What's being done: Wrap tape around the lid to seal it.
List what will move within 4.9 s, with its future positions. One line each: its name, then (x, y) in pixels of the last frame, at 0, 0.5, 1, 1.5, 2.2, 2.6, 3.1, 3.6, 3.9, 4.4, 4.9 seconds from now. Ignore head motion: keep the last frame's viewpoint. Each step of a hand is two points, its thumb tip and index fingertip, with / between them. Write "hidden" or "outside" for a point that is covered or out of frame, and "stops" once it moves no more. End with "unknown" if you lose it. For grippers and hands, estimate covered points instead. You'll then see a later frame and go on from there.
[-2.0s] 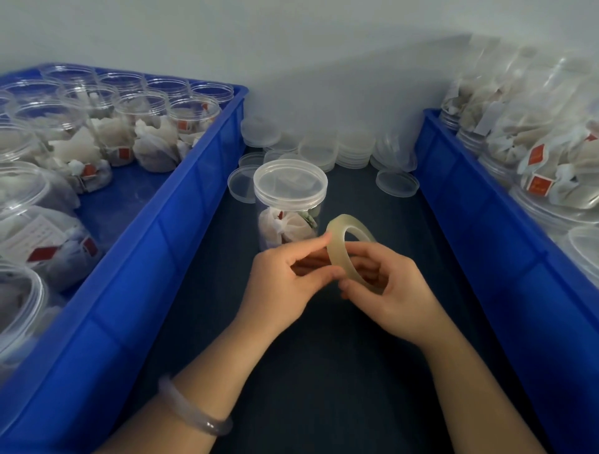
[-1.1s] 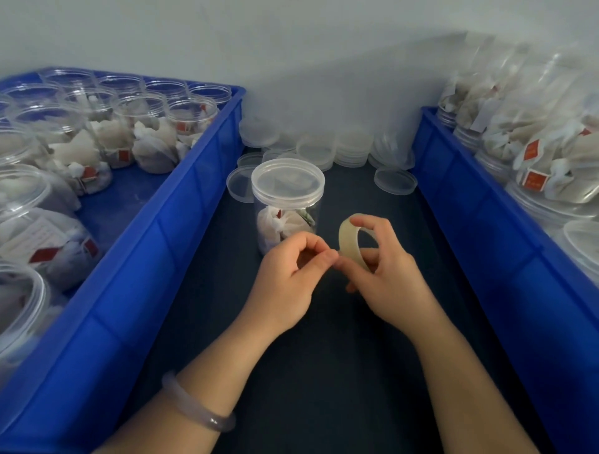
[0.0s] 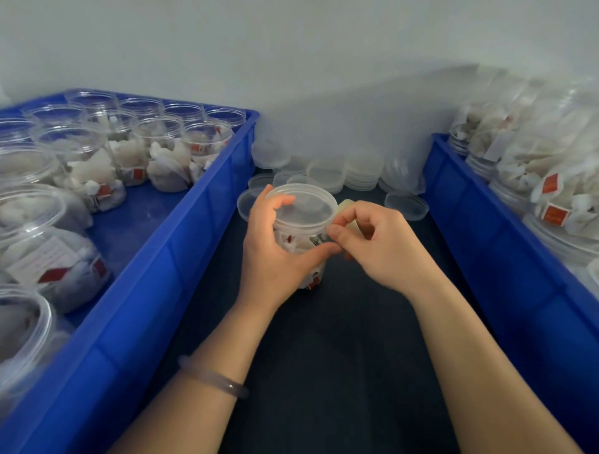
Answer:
roll of clear tape: (352, 220) (356, 232) (354, 234) (351, 227) (358, 235) (374, 249) (411, 276) (412, 272) (396, 277) (368, 260) (393, 258)
clear plastic cup of tea bags: (301, 238) (300, 240) (295, 249) (297, 256) (294, 266) (300, 276) (306, 291) (311, 310) (305, 296) (287, 266) (302, 281)
left hand: (342, 245)/(298, 195) (330, 240)/(295, 202) (315, 237)/(286, 202) (321, 254)/(283, 203) (325, 252)/(283, 206) (324, 246)/(297, 211) (316, 245)/(304, 217) (300, 245)/(322, 223) (278, 219)/(291, 227) (311, 243)/(286, 206) (317, 243)/(315, 228)
right hand: (325, 226)/(329, 234) (319, 229)/(331, 235) (322, 234)/(326, 242) (322, 234)/(331, 246) (313, 233)/(325, 246) (324, 250)/(338, 254) (373, 248)/(359, 226) (359, 253)/(329, 234) (341, 242)/(311, 236) (313, 274)/(304, 204) (356, 243)/(337, 221)

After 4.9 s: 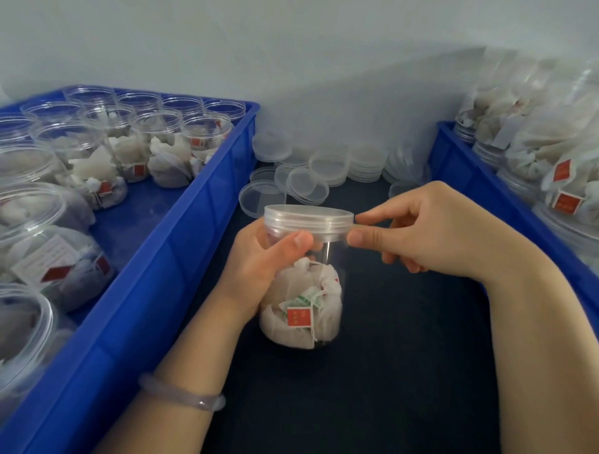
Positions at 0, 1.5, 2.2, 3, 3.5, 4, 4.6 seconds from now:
roll of clear tape: (398, 251) (410, 258) (395, 242) (391, 252) (393, 257) (379, 242) (393, 261)
clear plastic cup of tea bags: (304, 276) (302, 278) (310, 260) (303, 279) (312, 280) (300, 275) (309, 281)
left hand: (319, 237)/(317, 221) (304, 235)/(321, 224) (312, 223)/(302, 195) (313, 243)/(310, 219) (312, 239)/(294, 199) (320, 252)/(285, 191) (341, 283)/(314, 204)
right hand: (359, 236)/(339, 214) (354, 233)/(328, 199) (325, 246)/(320, 216) (350, 246)/(319, 209) (336, 238)/(312, 216) (352, 254)/(324, 206) (348, 277)/(322, 225)

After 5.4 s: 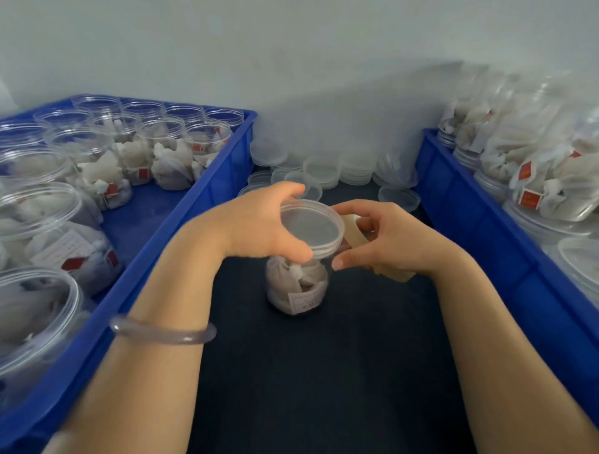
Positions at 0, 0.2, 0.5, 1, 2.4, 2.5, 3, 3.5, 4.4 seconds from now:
roll of clear tape: (376, 249) (360, 244) (362, 247) (401, 253) (377, 274) stops
clear plastic cup of tea bags: (301, 257) (296, 261) (291, 257) (303, 253) (298, 257) (298, 257) (298, 259) (299, 263) (311, 268)
left hand: (313, 262)/(313, 185) (352, 274)/(324, 217) (325, 245)/(331, 210) (344, 224)/(333, 209) (253, 203)/(295, 209) (251, 204)/(295, 208) (251, 204)/(297, 206) (251, 201)/(302, 213) (282, 227)/(308, 219)
right hand: (326, 268)/(317, 215) (321, 262)/(312, 208) (322, 263)/(319, 207) (351, 256)/(346, 234) (319, 250)/(331, 219) (324, 246)/(333, 219) (317, 247)/(330, 228) (330, 247)/(331, 249) (347, 197)/(321, 206)

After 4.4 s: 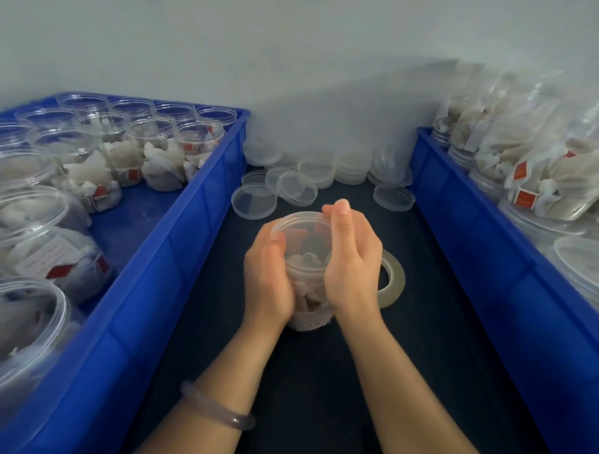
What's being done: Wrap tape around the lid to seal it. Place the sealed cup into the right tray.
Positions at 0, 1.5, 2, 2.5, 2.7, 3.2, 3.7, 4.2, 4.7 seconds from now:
clear plastic cup of tea bags: (308, 271) outside outside outside outside outside outside hidden hidden
clear plastic cup of tea bags: (47, 247) (47, 247) (47, 247) (47, 247) (47, 247) (47, 247) (47, 247) (47, 247) (75, 240)
left hand: (278, 230)/(305, 222) outside outside outside outside outside outside (167, 139)/(185, 110) (73, 212)/(73, 204)
right hand: (345, 200)/(318, 208) outside outside outside outside outside outside (201, 146)/(192, 134) (82, 230)/(85, 224)

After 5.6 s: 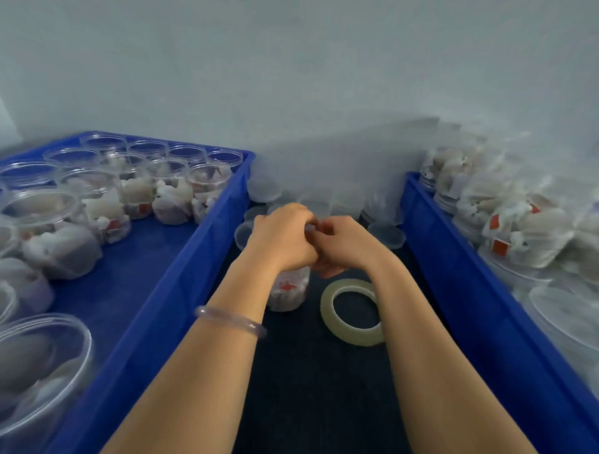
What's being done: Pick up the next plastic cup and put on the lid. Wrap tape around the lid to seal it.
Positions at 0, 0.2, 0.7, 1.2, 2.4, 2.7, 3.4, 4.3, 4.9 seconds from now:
roll of clear tape: (357, 312) (357, 312) (357, 312) (357, 312) (357, 312) (357, 312) (357, 312) (352, 291) (348, 296)
clear plastic cup of tea bags: (290, 267) (288, 261) (287, 262) (285, 264) (294, 275) (298, 283) (296, 276) (298, 265) (298, 265)
round translucent plastic lid: (296, 224) (296, 224) (296, 224) (285, 221) (293, 244) (296, 253) (298, 248) (300, 241) (300, 241)
left hand: (316, 249)/(321, 226) (322, 248)/(302, 225) (275, 247)/(276, 227) (263, 245)/(279, 232) (281, 248)/(283, 251) (259, 242)/(294, 254) (264, 247)/(282, 256) (332, 298)/(331, 274) (324, 293)/(328, 301)
right hand: (310, 231)/(311, 247) (315, 252)/(318, 231) (286, 248)/(307, 211) (278, 243)/(282, 219) (254, 260)/(293, 224) (275, 281)/(271, 234) (272, 258)/(305, 216) (327, 327)/(333, 288) (330, 310)/(348, 265)

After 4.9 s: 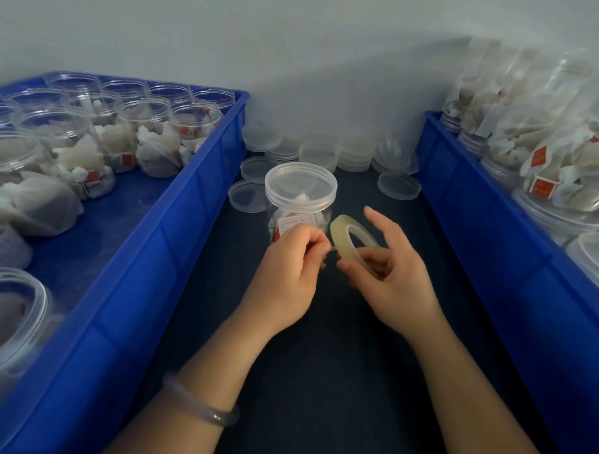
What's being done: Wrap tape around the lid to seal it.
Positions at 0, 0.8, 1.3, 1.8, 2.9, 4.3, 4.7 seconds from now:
roll of clear tape: (357, 248) (354, 196) (352, 198) hidden (349, 226) (367, 228) (372, 219)
clear plastic cup of tea bags: (299, 212) (303, 215) (301, 215) (293, 245) (289, 230) (293, 245) (296, 254)
round translucent plastic lid: (300, 184) (302, 184) (301, 183) (295, 196) (285, 190) (298, 194) (298, 202)
left hand: (329, 244)/(334, 252) (343, 224)/(293, 172) (330, 209)/(290, 176) (306, 208)/(286, 174) (321, 202)/(253, 162) (313, 200)/(280, 171) (313, 213)/(296, 191)
right hand: (337, 262)/(358, 210) (328, 206)/(329, 214) (326, 203)/(330, 212) (324, 220)/(331, 197) (295, 239)/(292, 184) (296, 210)/(308, 204) (333, 229)/(321, 189)

